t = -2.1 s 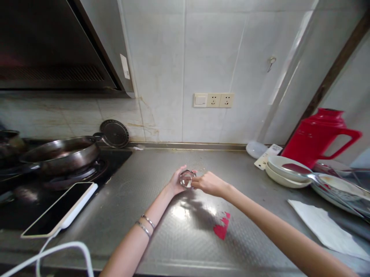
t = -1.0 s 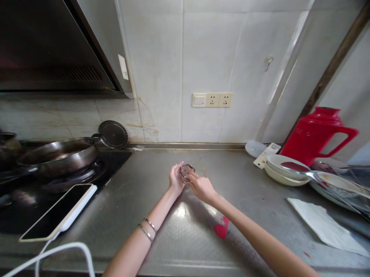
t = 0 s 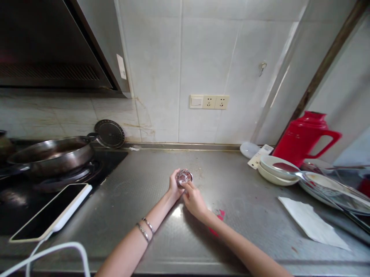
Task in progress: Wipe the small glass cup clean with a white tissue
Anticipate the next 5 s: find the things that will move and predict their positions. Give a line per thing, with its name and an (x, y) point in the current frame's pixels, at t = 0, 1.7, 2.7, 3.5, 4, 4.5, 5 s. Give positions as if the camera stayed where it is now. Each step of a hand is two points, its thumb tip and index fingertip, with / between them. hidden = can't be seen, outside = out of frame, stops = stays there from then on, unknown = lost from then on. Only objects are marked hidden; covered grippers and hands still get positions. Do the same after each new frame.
left hand: (180, 170)/(185, 171) (180, 167)/(188, 172) (185, 168)/(188, 171) (177, 164)/(187, 167) (185, 169)/(190, 171) (179, 168)/(185, 169) (184, 166)/(194, 171)
right hand: (186, 193)/(179, 186) (185, 187)/(180, 184) (198, 186)/(190, 186) (192, 187)/(186, 187) (198, 186)/(193, 190) (183, 188)/(180, 186) (196, 185)/(194, 188)

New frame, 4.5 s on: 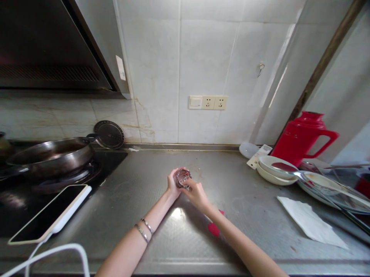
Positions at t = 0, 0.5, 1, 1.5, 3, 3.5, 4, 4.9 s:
small folded white tissue: (185, 182) (188, 184) (180, 176) (182, 176) (178, 177) (179, 172) (193, 165) (190, 168)
left hand: (178, 169)/(184, 170) (184, 167)/(193, 171) (177, 167)/(183, 168) (177, 170)/(183, 172) (174, 168)/(179, 169) (173, 167)/(177, 168) (179, 170)/(183, 170) (181, 171)/(190, 175)
right hand: (183, 188)/(179, 186) (195, 185)/(193, 188) (194, 189)/(181, 183) (182, 187)/(179, 184) (177, 190)/(173, 181) (181, 177)/(178, 175) (194, 168)/(193, 168) (190, 171)/(188, 170)

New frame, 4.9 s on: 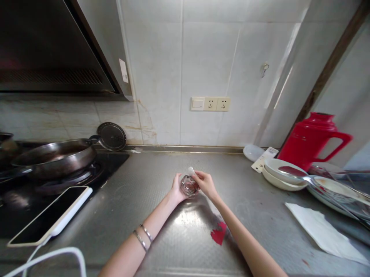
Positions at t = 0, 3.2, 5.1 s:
small faceted glass cup: (189, 185) (184, 179) hidden
small folded white tissue: (191, 171) (174, 183) (188, 176)
left hand: (183, 174)/(192, 178) (178, 175)/(183, 177) unknown
right hand: (192, 174)/(190, 173) (186, 192)/(173, 186) (204, 184)/(188, 178)

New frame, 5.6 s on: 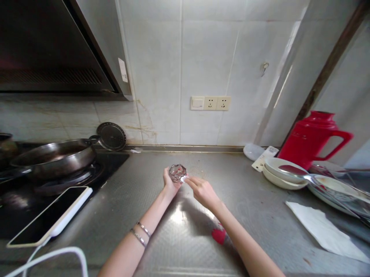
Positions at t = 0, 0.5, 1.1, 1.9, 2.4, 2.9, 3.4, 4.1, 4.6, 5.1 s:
small faceted glass cup: (177, 174) (182, 177) (188, 181) (188, 182) (181, 178) (183, 179) stops
small folded white tissue: (183, 178) (183, 175) (182, 177) (190, 173) (187, 175) (182, 180) (180, 179) (188, 176) (204, 173) (205, 187)
right hand: (196, 185)/(183, 180) (194, 187)/(181, 178) (192, 187)/(179, 180) (202, 184)/(188, 178) (198, 187)/(184, 178) (193, 189)/(180, 182) (188, 190)/(177, 183) (200, 187)/(184, 180) (208, 172)/(200, 170) (195, 178)/(194, 185)

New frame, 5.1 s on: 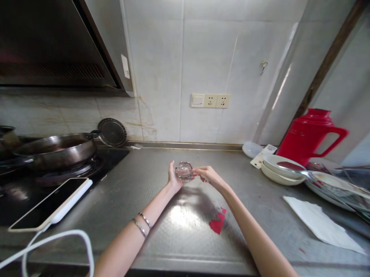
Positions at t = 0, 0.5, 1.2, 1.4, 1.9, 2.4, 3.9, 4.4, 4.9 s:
small faceted glass cup: (184, 172) (184, 172) (193, 169) (194, 169) (189, 168) (187, 172) (190, 174) (191, 175) (191, 177)
small folded white tissue: (203, 178) hidden hidden hidden hidden (201, 163) (195, 163) (190, 166) (189, 167)
left hand: (175, 161)/(187, 165) (174, 161)/(187, 164) (185, 169)/(184, 159) (194, 182)/(188, 159) (196, 178)/(187, 164) (191, 182)/(186, 164) (194, 186)/(190, 165) (195, 187)/(192, 167) (196, 188)/(192, 168)
right hand: (193, 169)/(193, 176) (190, 173)/(190, 178) (195, 168)/(197, 167) (195, 168)/(198, 166) (190, 170)/(193, 166) (205, 165)/(204, 156) (199, 165)/(193, 163) (194, 169)/(191, 166) (195, 168)/(189, 168)

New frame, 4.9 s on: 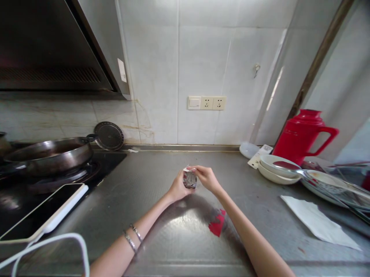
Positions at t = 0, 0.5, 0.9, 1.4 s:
small folded white tissue: (187, 169) (190, 169) (195, 165) (189, 168)
right hand: (192, 170)/(187, 170) (193, 170)/(187, 171) (199, 163)/(194, 164) (194, 171)/(187, 170)

